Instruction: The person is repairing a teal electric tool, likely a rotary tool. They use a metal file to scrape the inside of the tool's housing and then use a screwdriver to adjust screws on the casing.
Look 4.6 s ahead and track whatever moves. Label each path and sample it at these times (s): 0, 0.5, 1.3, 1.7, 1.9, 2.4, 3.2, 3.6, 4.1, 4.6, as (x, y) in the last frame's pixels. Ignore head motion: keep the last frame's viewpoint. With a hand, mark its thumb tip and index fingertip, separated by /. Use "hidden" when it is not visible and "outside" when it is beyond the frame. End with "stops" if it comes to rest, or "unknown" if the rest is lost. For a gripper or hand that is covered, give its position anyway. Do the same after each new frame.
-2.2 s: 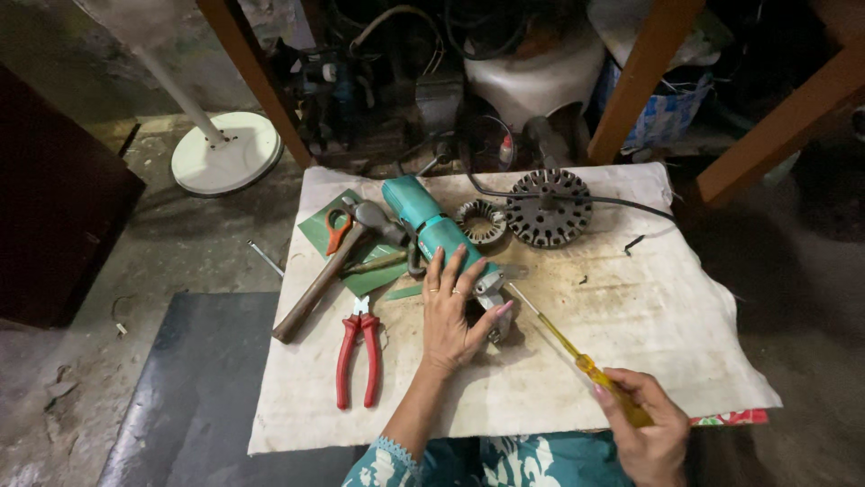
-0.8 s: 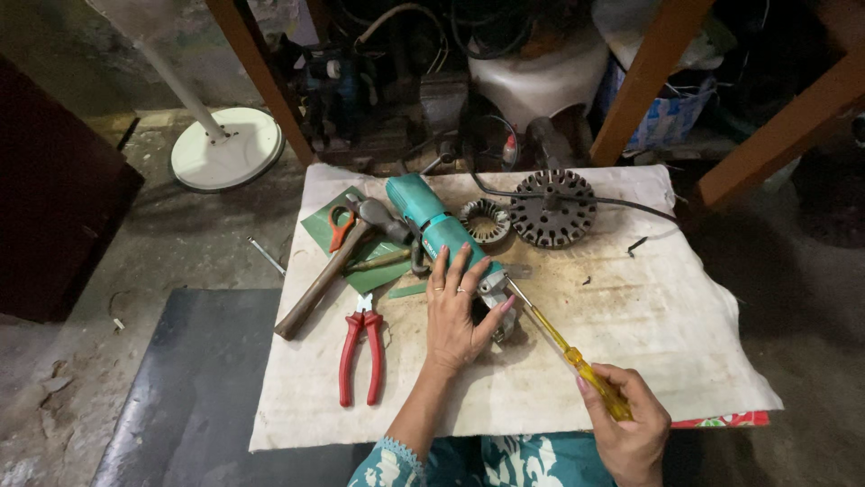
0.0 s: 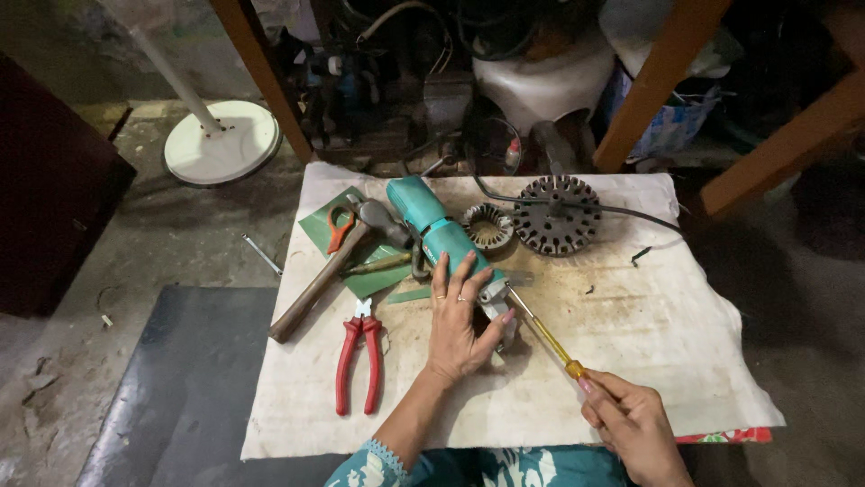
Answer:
left hand: (508, 315)/(489, 270) (511, 315)/(491, 270) (475, 248)/(485, 261) (505, 239)/(496, 241) (504, 245)/(491, 251) (506, 246)/(488, 256) (504, 248)/(496, 246) stops
right hand: (589, 389)/(573, 375) (579, 390)/(589, 359) (604, 370)/(576, 370) (599, 372)/(576, 358) (596, 377)/(577, 363) (601, 372)/(583, 360) (598, 368)/(579, 361) (590, 381)/(581, 361) (598, 367)/(586, 345) (603, 362)/(580, 358)

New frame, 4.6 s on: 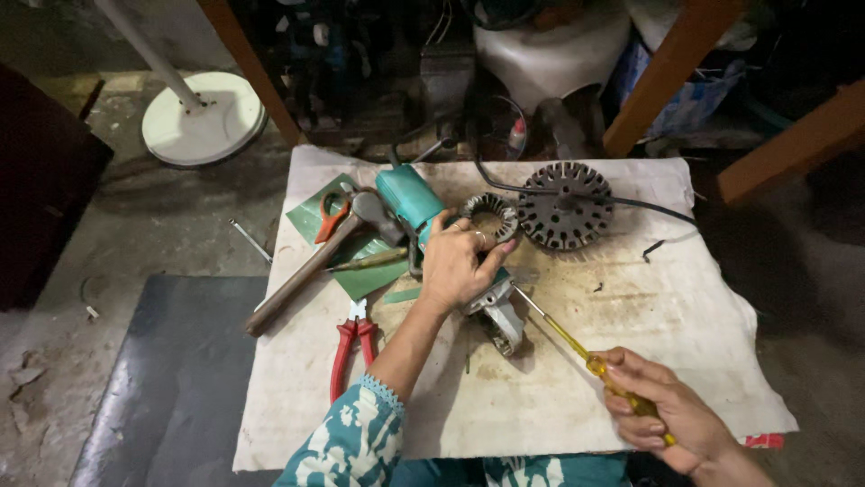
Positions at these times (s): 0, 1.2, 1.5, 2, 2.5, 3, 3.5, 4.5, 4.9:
yellow-handled screwdriver: (592, 361) (587, 363) (589, 364) (596, 381) (532, 406) stops
teal angle grinder: (445, 243) (445, 245) (447, 245) (444, 259) stops
left hand: (511, 248)/(502, 249) (512, 259)/(503, 260) (508, 261)/(499, 263) (480, 274)/(480, 273) stops
right hand: (615, 372)/(590, 365) (608, 374)/(589, 364) (596, 389)/(589, 366) (610, 424)/(608, 383) (554, 430)/(530, 411) (556, 437)/(532, 417) (552, 430)/(532, 416) (547, 434)/(533, 411) (543, 433)/(532, 414)

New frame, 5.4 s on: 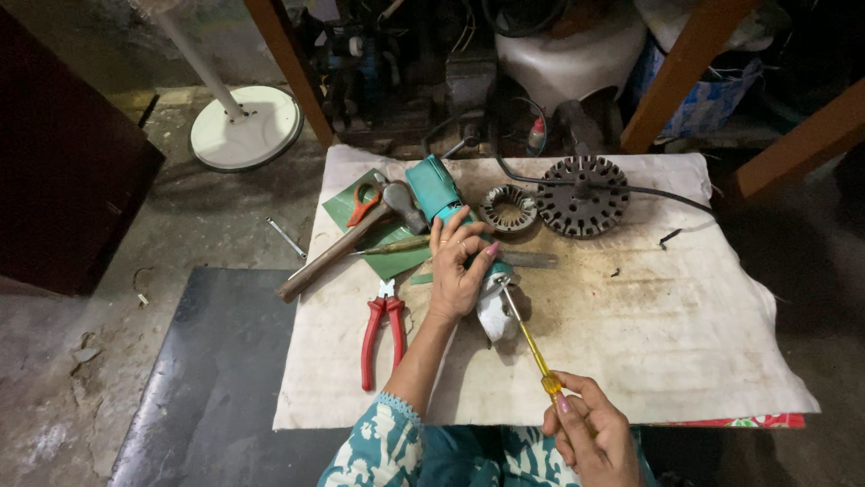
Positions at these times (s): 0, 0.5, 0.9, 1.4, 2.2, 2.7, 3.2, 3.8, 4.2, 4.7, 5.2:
yellow-handled screwdriver: (547, 375) (548, 373) (547, 374) (550, 375) (592, 345) (596, 341) (594, 343) (592, 336) (593, 334) (592, 332) (593, 304)
teal angle grinder: (461, 241) (461, 240) (461, 239) (462, 238) (470, 223) (470, 223) (471, 224) (465, 222) (464, 219) (464, 222) (470, 223)
left hand: (494, 249)/(494, 256) (494, 249)/(494, 255) (494, 250)/(496, 255) (497, 247)/(500, 252) (522, 232)/(515, 236) (523, 233)/(518, 234) (523, 234)/(515, 240) (519, 234)/(511, 235) stops
right hand: (560, 400)/(550, 379) (561, 398)/(551, 379) (559, 395)/(550, 375) (563, 400)/(549, 376) (610, 351)/(584, 337) (612, 346)/(587, 333) (618, 347)/(591, 335) (610, 336)/(586, 330) (609, 334)/(587, 329) (603, 338)/(587, 326) (620, 338)/(596, 303)

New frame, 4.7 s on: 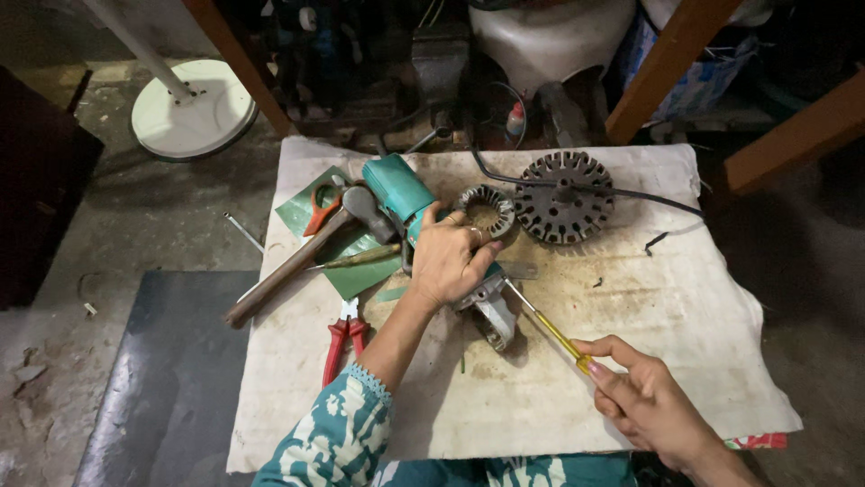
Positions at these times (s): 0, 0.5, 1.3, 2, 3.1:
yellow-handled screwdriver: (580, 358) (581, 328) (570, 369) (562, 367) (574, 375)
left hand: (497, 249)/(491, 248) (498, 245)/(487, 248) (562, 341)/(567, 352) (551, 337)/(556, 347) (552, 335)/(558, 331)
right hand: (592, 367)/(574, 350) (610, 368)/(584, 326) (587, 405)/(574, 373) (579, 400)/(569, 371) (610, 408)/(587, 384)

